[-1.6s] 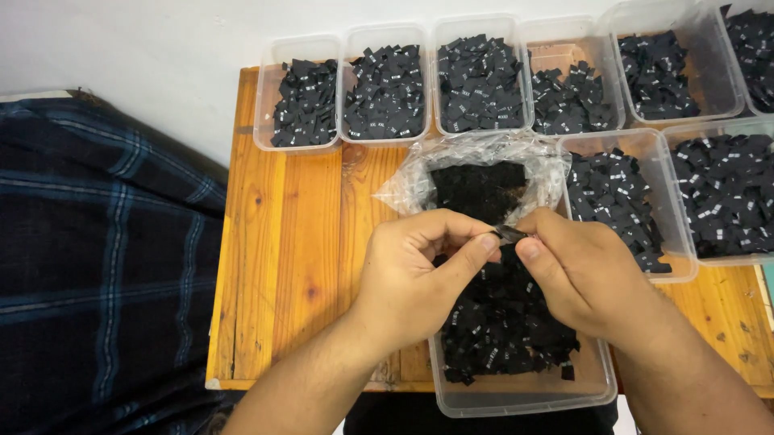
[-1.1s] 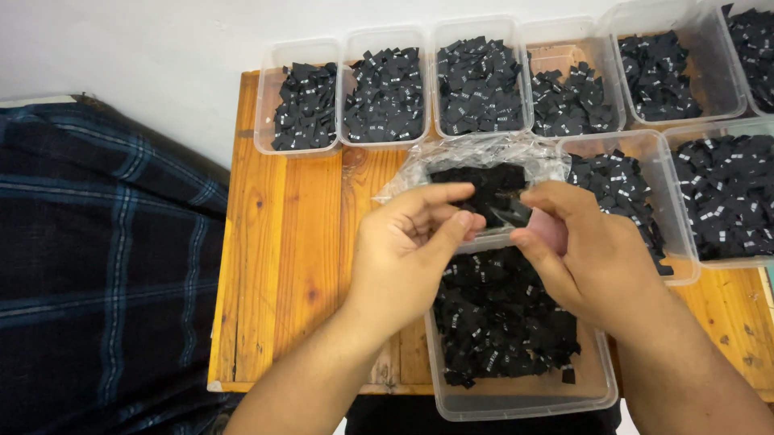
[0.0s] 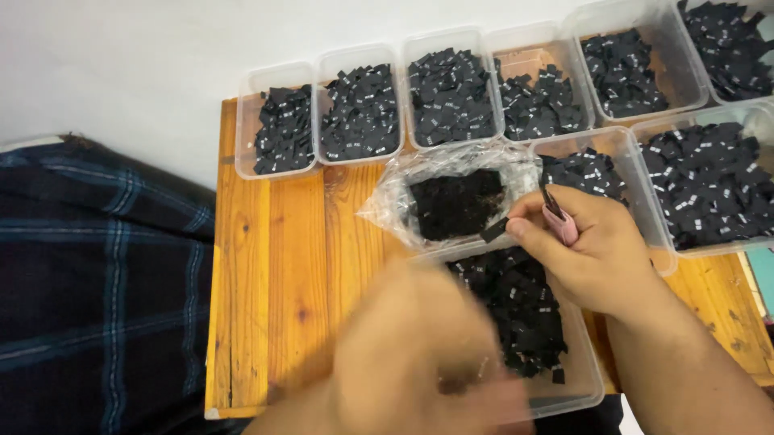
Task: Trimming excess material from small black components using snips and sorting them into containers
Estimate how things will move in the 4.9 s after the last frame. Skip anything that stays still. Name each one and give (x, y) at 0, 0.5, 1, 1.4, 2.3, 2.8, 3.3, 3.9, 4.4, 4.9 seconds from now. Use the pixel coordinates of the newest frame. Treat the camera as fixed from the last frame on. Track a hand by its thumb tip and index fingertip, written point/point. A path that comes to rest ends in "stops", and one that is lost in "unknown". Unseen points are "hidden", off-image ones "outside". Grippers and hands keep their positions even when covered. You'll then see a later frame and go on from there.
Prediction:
pink-handled thread snips: (558, 219) (616, 177) (606, 194) (551, 248) (557, 236) (552, 236) (550, 241) (549, 241) (499, 243) (493, 246)
small black fabric label: (495, 231) (544, 192) (536, 212) (502, 260) (492, 248) (493, 250) (488, 249) (486, 246) (458, 233) (459, 241)
right hand: (521, 221)/(519, 227) (564, 183)/(565, 187) (551, 207)/(552, 209) (512, 260)/(516, 265) (507, 249)/(509, 250) (505, 245)/(504, 244) (497, 258)/(495, 246) (497, 250)/(500, 249) (505, 256)/(484, 243) (499, 259)/(488, 258)

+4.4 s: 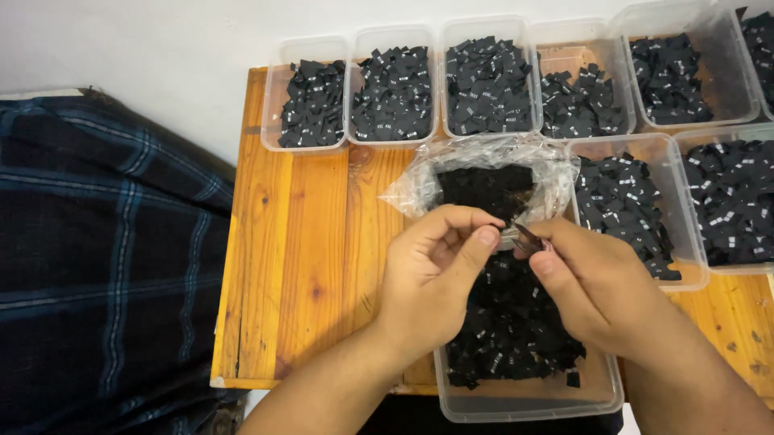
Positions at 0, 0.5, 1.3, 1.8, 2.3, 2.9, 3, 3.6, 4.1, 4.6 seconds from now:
small black fabric label: (499, 228) (501, 236) (503, 239) (504, 238) (505, 243) (503, 242) (503, 242) (505, 240) (505, 246) (503, 247)
left hand: (493, 233)/(499, 227) (496, 243)/(503, 242) (497, 245)/(504, 245) (497, 245)/(503, 248) (500, 246)/(507, 249) (498, 248)/(503, 251) (499, 247)/(504, 250) (499, 247)/(504, 252) (502, 250)/(506, 260) (502, 251)/(506, 263)
right hand: (541, 256)/(517, 242) (534, 259)/(519, 257) (533, 259)/(525, 261) (539, 257)/(525, 261) (534, 262)/(529, 265) (530, 260)/(542, 275) (529, 260)/(545, 276) (536, 256)/(534, 267) (533, 262)/(537, 271) (529, 260)/(545, 276)

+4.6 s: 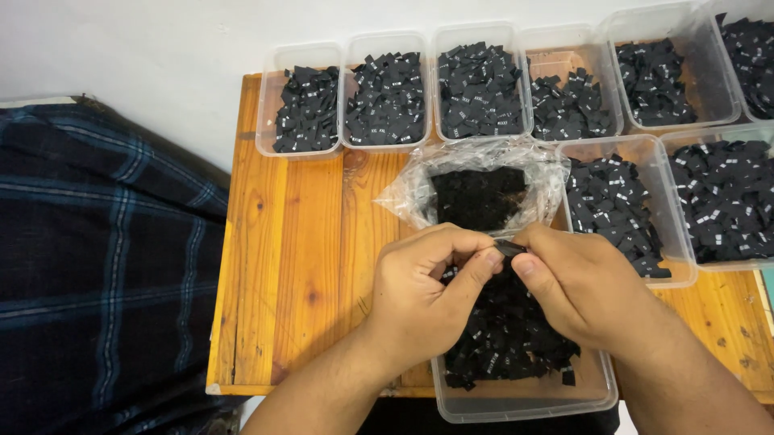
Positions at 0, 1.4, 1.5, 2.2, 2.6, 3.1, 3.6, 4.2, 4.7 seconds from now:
pink-handled thread snips: (514, 249) (561, 235) (577, 229) (591, 220) (609, 214) outside (732, 163) (644, 198) (576, 271)
small black fabric label: (496, 247) (476, 219) (490, 222) (524, 227) (540, 219) hidden hidden hidden hidden
left hand: (495, 250)/(499, 261) (469, 230)/(477, 204) (479, 236)/(480, 195) (586, 294)/(585, 294) (620, 402)/(630, 415) (513, 267)/(518, 239) (469, 274)/(486, 280) (488, 276)/(485, 288) (495, 284)/(498, 279)
right hand: (522, 259)/(538, 276) (522, 247)/(525, 201) (535, 231)/(541, 232) (547, 222)/(545, 227) (564, 211)/(563, 213) (741, 172)/(750, 176) (673, 144)/(687, 137) (591, 193)/(592, 177) (524, 287)/(523, 266)

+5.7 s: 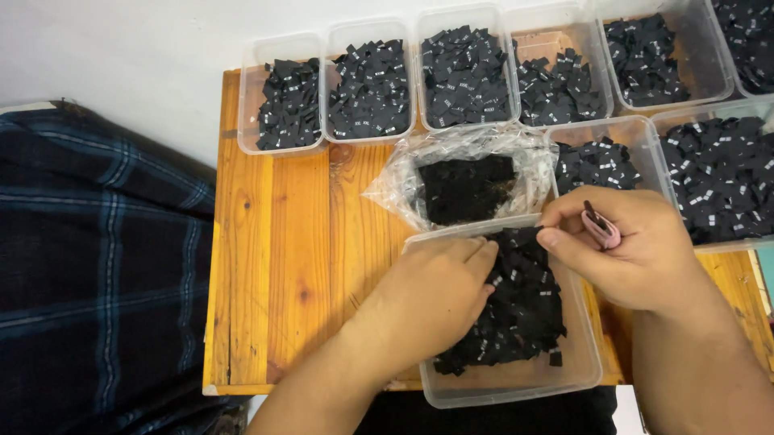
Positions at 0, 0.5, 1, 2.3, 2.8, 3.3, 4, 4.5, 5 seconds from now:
pink-handled thread snips: (600, 226) (578, 251) (580, 245) (509, 244) (504, 239) (505, 237) (509, 240) (506, 239) (513, 232)
small black fabric label: (538, 226) (515, 254) (509, 247) (483, 238) (481, 233) (483, 233) (487, 238) (486, 237) (486, 232)
left hand: (491, 285)/(493, 255) (518, 294)/(504, 248) (502, 254)/(508, 237) (481, 243)/(482, 246) (479, 239)/(482, 241) (480, 238)/(482, 241) (484, 242)/(488, 244) (484, 242)/(487, 244) (481, 238)/(486, 237)
right hand: (541, 232)/(548, 232) (520, 263)/(525, 262) (519, 250)/(521, 251) (516, 260)/(527, 266) (511, 255)/(529, 267) (514, 249)/(531, 264) (517, 255)/(536, 267) (514, 253)/(536, 267) (524, 245)/(535, 258)

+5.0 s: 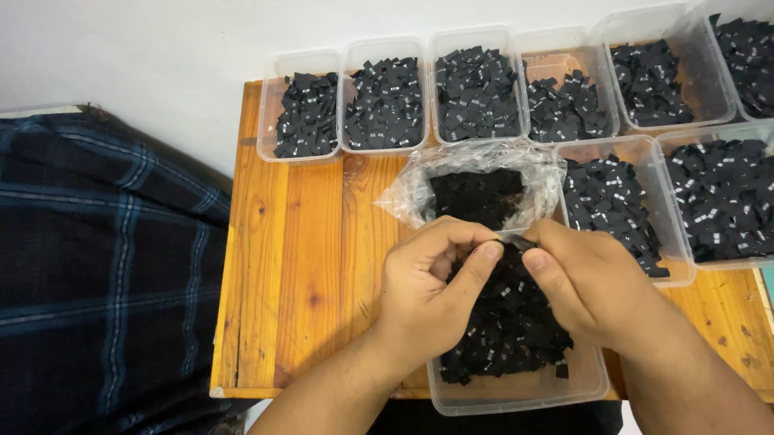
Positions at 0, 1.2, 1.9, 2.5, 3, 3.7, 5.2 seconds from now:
pink-handled thread snips: (522, 243) (564, 245) (573, 254) (538, 250) (522, 253) (520, 254) (577, 228)
small black fabric label: (499, 240) (511, 245) (518, 249) (501, 239) (504, 246) (503, 248) (491, 225)
left hand: (494, 246)/(499, 246) (500, 249)/(495, 242) (515, 260)/(508, 250) (496, 246)/(498, 238) (502, 255)/(505, 247) (503, 256)/(505, 250) (486, 240)/(494, 219)
right hand: (533, 256)/(543, 270) (532, 253)/(530, 236) (526, 257)/(527, 252) (538, 266)/(523, 251) (526, 269)/(514, 261) (526, 270)/(518, 269) (555, 232)/(548, 218)

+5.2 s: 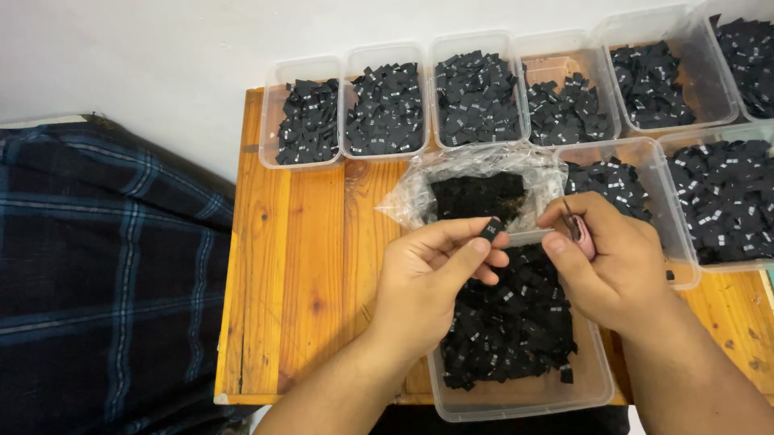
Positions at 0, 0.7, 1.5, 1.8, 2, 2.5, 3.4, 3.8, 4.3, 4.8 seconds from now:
pink-handled thread snips: (578, 231) (583, 225) (584, 221) (591, 222) (591, 222) (602, 243) (562, 257) (575, 258) (573, 258) (545, 254)
small black fabric label: hidden hidden hidden hidden hidden (522, 255) (505, 242) (522, 254) (517, 247) (496, 249)
left hand: (486, 245)/(494, 223) (463, 123)/(473, 104) (522, 303)/(545, 297) (543, 292)/(544, 299) (539, 290)/(539, 304) (521, 267)/(512, 269) (500, 254)/(503, 237) (520, 262)/(522, 244) (511, 255)/(521, 242) (491, 253)/(494, 250)
right hand: (556, 236)/(549, 221) (558, 227)/(561, 200) (554, 217)/(557, 204) (562, 217)/(561, 202) (562, 216)/(561, 204) (553, 249)/(550, 237) (525, 261)/(523, 234) (531, 259)/(529, 246) (532, 253)/(531, 246) (549, 271)/(531, 249)

